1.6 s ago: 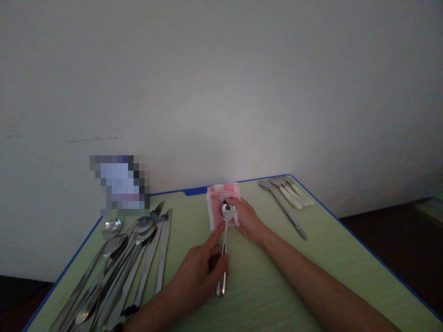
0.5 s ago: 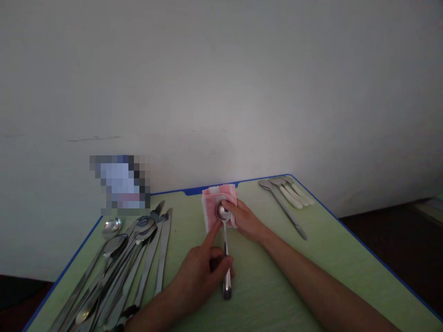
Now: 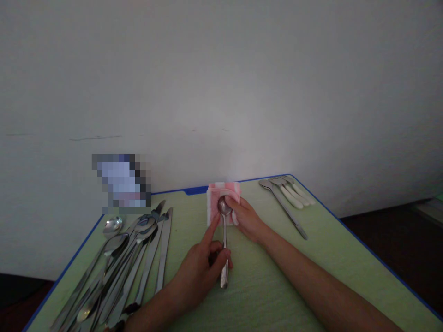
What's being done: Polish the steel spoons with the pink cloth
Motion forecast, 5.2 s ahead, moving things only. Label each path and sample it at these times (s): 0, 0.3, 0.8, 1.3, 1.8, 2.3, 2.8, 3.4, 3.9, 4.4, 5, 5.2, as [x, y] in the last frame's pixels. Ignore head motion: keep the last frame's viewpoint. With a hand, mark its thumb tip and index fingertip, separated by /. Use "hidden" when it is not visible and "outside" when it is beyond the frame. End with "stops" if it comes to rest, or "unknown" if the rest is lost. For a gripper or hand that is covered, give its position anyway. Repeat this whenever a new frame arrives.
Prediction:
pink and white cloth: [222, 198] [233, 194] [230, 196] [234, 192] [231, 194] [230, 195] [225, 203] [222, 201] [227, 195] stops
round steel spoon: [225, 237] [228, 229] [230, 220] [230, 222] [228, 222] [231, 224] [230, 239] [227, 236] [225, 226] [227, 224] [228, 236] [226, 233]
left hand: [227, 249]/[216, 214] [225, 253]/[228, 224] [229, 254]/[235, 253] [224, 253]/[227, 227] [223, 247]/[230, 234] [230, 260]/[244, 245] [236, 285]/[250, 258] [232, 278]/[250, 255] [224, 274]/[242, 255] [229, 271]/[243, 256] [238, 286]/[247, 262] [234, 278]/[245, 259]
right hand: [225, 196]/[221, 200] [233, 188]/[232, 197] [228, 193]/[223, 194] [233, 188]/[236, 191] [227, 196]/[228, 191] [227, 198]/[229, 193] [222, 212]/[221, 200] [219, 205]/[220, 202] [224, 198]/[225, 197] [224, 199]/[224, 196] [223, 206]/[225, 199] [222, 205]/[224, 199]

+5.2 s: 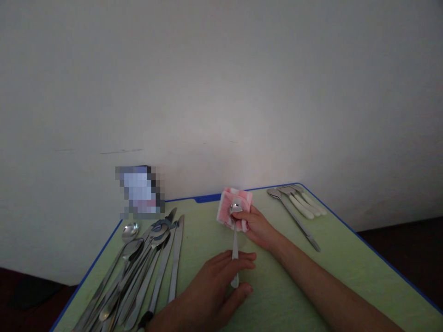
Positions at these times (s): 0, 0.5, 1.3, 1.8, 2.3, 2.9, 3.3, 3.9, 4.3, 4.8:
left hand: [245, 287]/[255, 268] [249, 304]/[261, 287] [253, 302]/[263, 285] [251, 300]/[262, 284] [251, 300]/[262, 284] [246, 289]/[260, 275] [242, 274]/[254, 262] [242, 281]/[255, 267] stops
right hand: [231, 214]/[233, 208] [232, 214]/[232, 208] [231, 214]/[230, 208] [232, 211]/[232, 207] [232, 211]/[232, 208] [231, 209]/[230, 206] [233, 206]/[232, 202] [253, 189]/[236, 190] [245, 194]/[237, 193] [238, 204]/[233, 203]

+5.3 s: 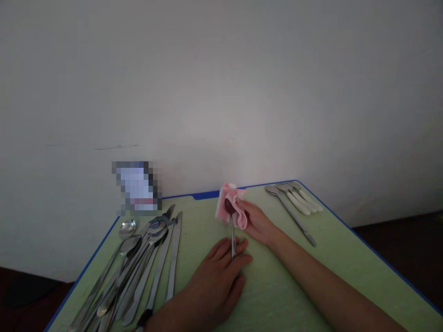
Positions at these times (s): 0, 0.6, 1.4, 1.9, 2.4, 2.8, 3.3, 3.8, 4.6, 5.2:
round steel spoon: [233, 235] [235, 235] [234, 234] [233, 234] [235, 234] [234, 241] [235, 243] [234, 228] [241, 242] [234, 247]
left hand: [241, 277]/[253, 260] [241, 278]/[254, 260] [240, 278]/[253, 258] [242, 279]/[253, 259] [241, 277]/[255, 258] [242, 292]/[250, 252] [238, 293]/[253, 261] [239, 265]/[249, 251] [248, 292]/[260, 279] [247, 290]/[255, 264]
right hand: [235, 199]/[230, 201] [233, 199]/[229, 199] [247, 185]/[231, 188] [229, 208]/[228, 205] [239, 191]/[234, 198] [234, 198]/[235, 203] [234, 199]/[232, 204] [230, 202]/[226, 200] [251, 188]/[230, 192] [236, 199]/[228, 200]

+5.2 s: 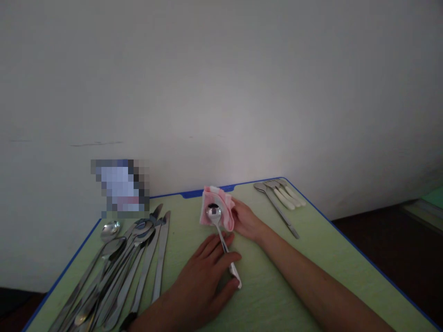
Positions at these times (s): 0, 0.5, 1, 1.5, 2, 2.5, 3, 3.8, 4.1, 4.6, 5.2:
pink and white cloth: [217, 206] [220, 204] [220, 207] [223, 202] [221, 204] [220, 203] [223, 202] [222, 189] [224, 184] stops
round steel spoon: [223, 243] [220, 236] [221, 237] [225, 235] [224, 237] [222, 234] [221, 230] [216, 215] [215, 212] [213, 210] [213, 205]
left hand: [235, 283]/[243, 259] [222, 274]/[231, 268] [225, 274]/[237, 263] [231, 276]/[241, 265] [231, 279]/[241, 263] [230, 276]/[241, 262] [232, 279]/[237, 247] [223, 267]/[222, 232] [220, 243]/[206, 216] [220, 226]/[214, 206] [217, 219]/[213, 203]
right hand: [225, 196]/[218, 197] [226, 191]/[219, 197] [217, 205]/[214, 204] [224, 195]/[219, 200] [218, 207]/[217, 202] [218, 203]/[216, 200] [220, 199]/[217, 198] [221, 186]/[218, 186] [223, 181]/[221, 181] [218, 183]/[218, 183] [218, 180]/[218, 183]

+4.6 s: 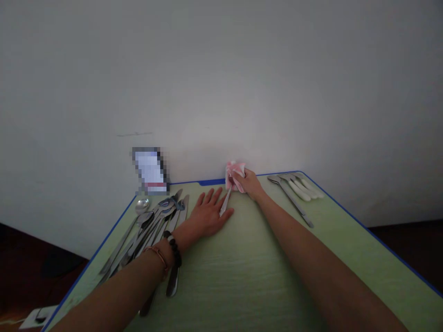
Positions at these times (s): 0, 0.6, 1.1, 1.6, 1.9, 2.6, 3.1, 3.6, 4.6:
pink and white cloth: [235, 175] [235, 175] [236, 174] [235, 174] [234, 173] [234, 173] [234, 174] [233, 174] [246, 182]
round steel spoon: [227, 197] [227, 193] [228, 193] [228, 193] [226, 191] [224, 194] [224, 194] [224, 196] [242, 213]
pile of steel cutlery: [149, 238] [149, 238] [149, 238] [149, 238] [149, 238] [150, 248] [153, 247] [153, 246] [149, 243]
left hand: [233, 210]/[228, 193] [231, 203]/[227, 191] [233, 204]/[228, 192] [232, 205]/[226, 190] [220, 207]/[222, 194] [179, 224]/[172, 203] [172, 219]/[165, 205] [169, 221]/[172, 207] [232, 224]/[231, 203]
right hand: [232, 172]/[232, 173] [232, 169]/[232, 174] [233, 168]/[233, 173] [234, 169]/[234, 173] [233, 169]/[234, 173] [232, 168]/[235, 174] [232, 168]/[234, 172] [232, 169]/[232, 171] [246, 175]/[242, 182]

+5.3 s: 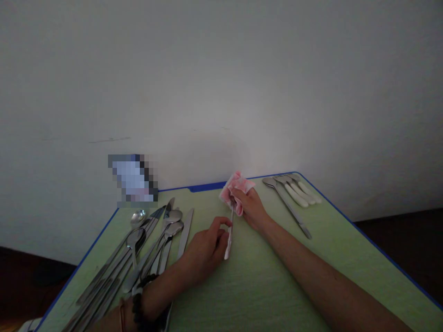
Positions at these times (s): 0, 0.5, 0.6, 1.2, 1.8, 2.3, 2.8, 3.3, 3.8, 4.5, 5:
pink and white cloth: [236, 191] [238, 189] [238, 189] [231, 194] [230, 196] [228, 198] [226, 201] [230, 199] [226, 199] [227, 198] [230, 193]
round steel spoon: [230, 227] [235, 222] [235, 220] [225, 219] [224, 219] [222, 219] [222, 223] stops
left hand: [227, 236]/[233, 228] [232, 245]/[240, 244] [233, 245]/[237, 243] [226, 236]/[235, 236] [226, 234]/[235, 229] [224, 229]/[233, 229] [226, 242]/[238, 245] stops
right hand: [231, 188]/[233, 192] [236, 184]/[237, 185] [240, 182]/[239, 184] [250, 177]/[229, 179] [238, 181]/[229, 184] [234, 182]/[224, 182] [222, 198]/[220, 191] [235, 182]/[228, 194] [222, 197]/[221, 199] [225, 189]/[223, 200] [227, 189]/[227, 192]

